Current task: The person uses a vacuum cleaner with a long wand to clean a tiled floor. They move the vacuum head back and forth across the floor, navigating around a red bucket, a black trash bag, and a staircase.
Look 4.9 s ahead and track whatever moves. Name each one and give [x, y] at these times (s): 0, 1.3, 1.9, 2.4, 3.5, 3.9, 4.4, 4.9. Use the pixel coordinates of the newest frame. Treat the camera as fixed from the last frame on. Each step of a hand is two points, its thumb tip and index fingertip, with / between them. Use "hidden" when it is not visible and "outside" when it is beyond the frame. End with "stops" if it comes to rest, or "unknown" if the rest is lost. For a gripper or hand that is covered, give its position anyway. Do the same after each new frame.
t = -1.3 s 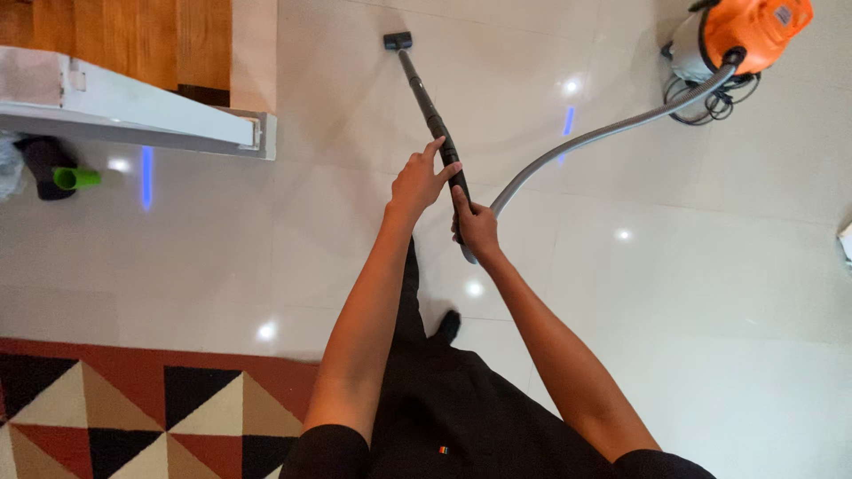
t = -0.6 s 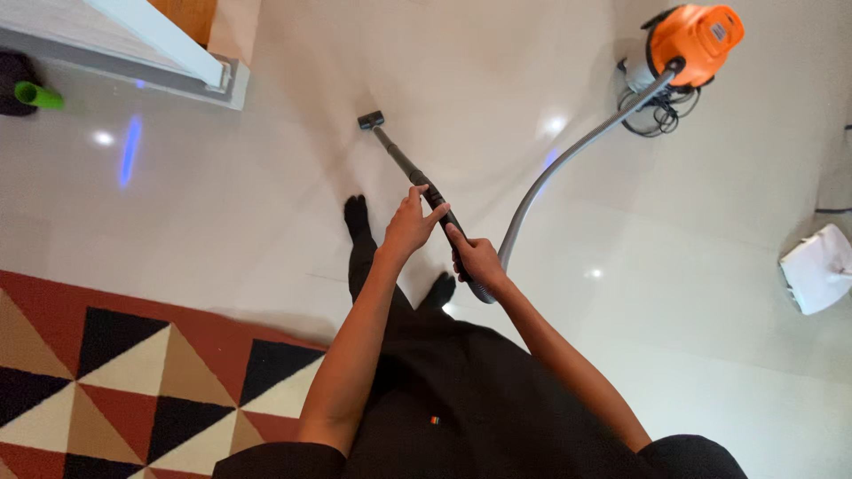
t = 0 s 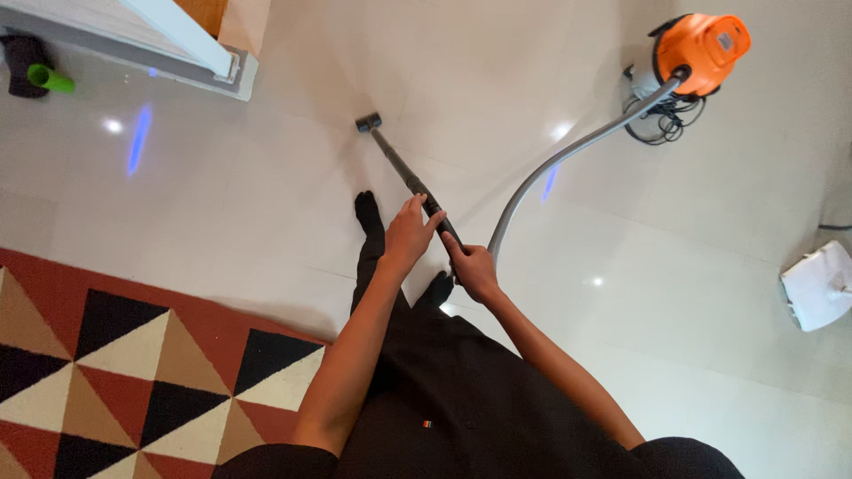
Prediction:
black vacuum wand with floor nozzle and grey hose: [417, 188] [391, 134] [407, 185] [316, 89] [453, 112] [404, 76] outside [395, 34]
left hand: [445, 213]/[422, 196] [416, 153]/[397, 151] [441, 207]/[427, 195] [350, 101]/[339, 97] [509, 118]/[469, 115] [454, 87]/[417, 82] [357, 3]/[329, 1] [447, 50]/[414, 45]
right hand: [445, 235]/[452, 268] [418, 180]/[432, 215] [452, 231]/[472, 259] [365, 121]/[392, 149] [514, 130]/[540, 160] [455, 100]/[481, 131] [359, 14]/[391, 52] [447, 67]/[474, 103]

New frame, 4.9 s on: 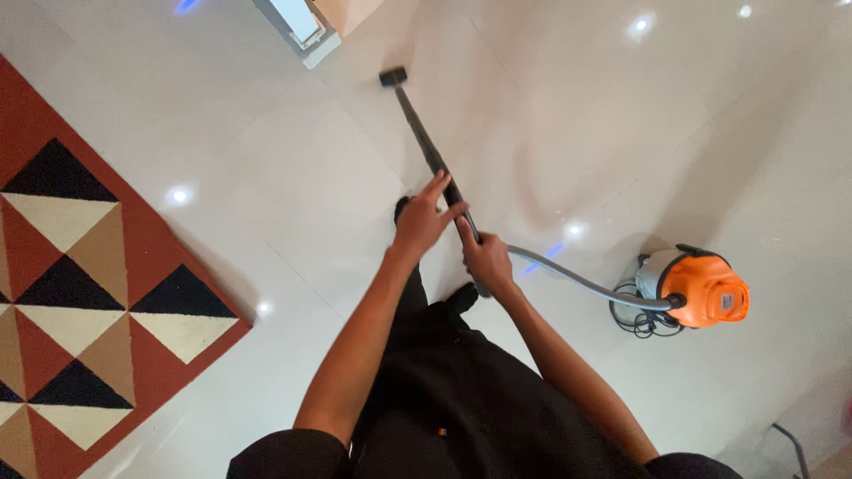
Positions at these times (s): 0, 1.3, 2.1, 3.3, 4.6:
black vacuum wand with floor nozzle and grey hose: [434, 160] [435, 37] outside [494, 36] [467, 186]
left hand: [467, 207]/[446, 175] [464, 84]/[437, 51] [478, 22]/[463, 3] [501, 78]/[493, 57] [475, 230]/[462, 204]
right hand: [458, 220]/[464, 257] [461, 98]/[467, 142] [474, 42]/[463, 87] [499, 93]/[481, 136] [480, 235]/[472, 270]

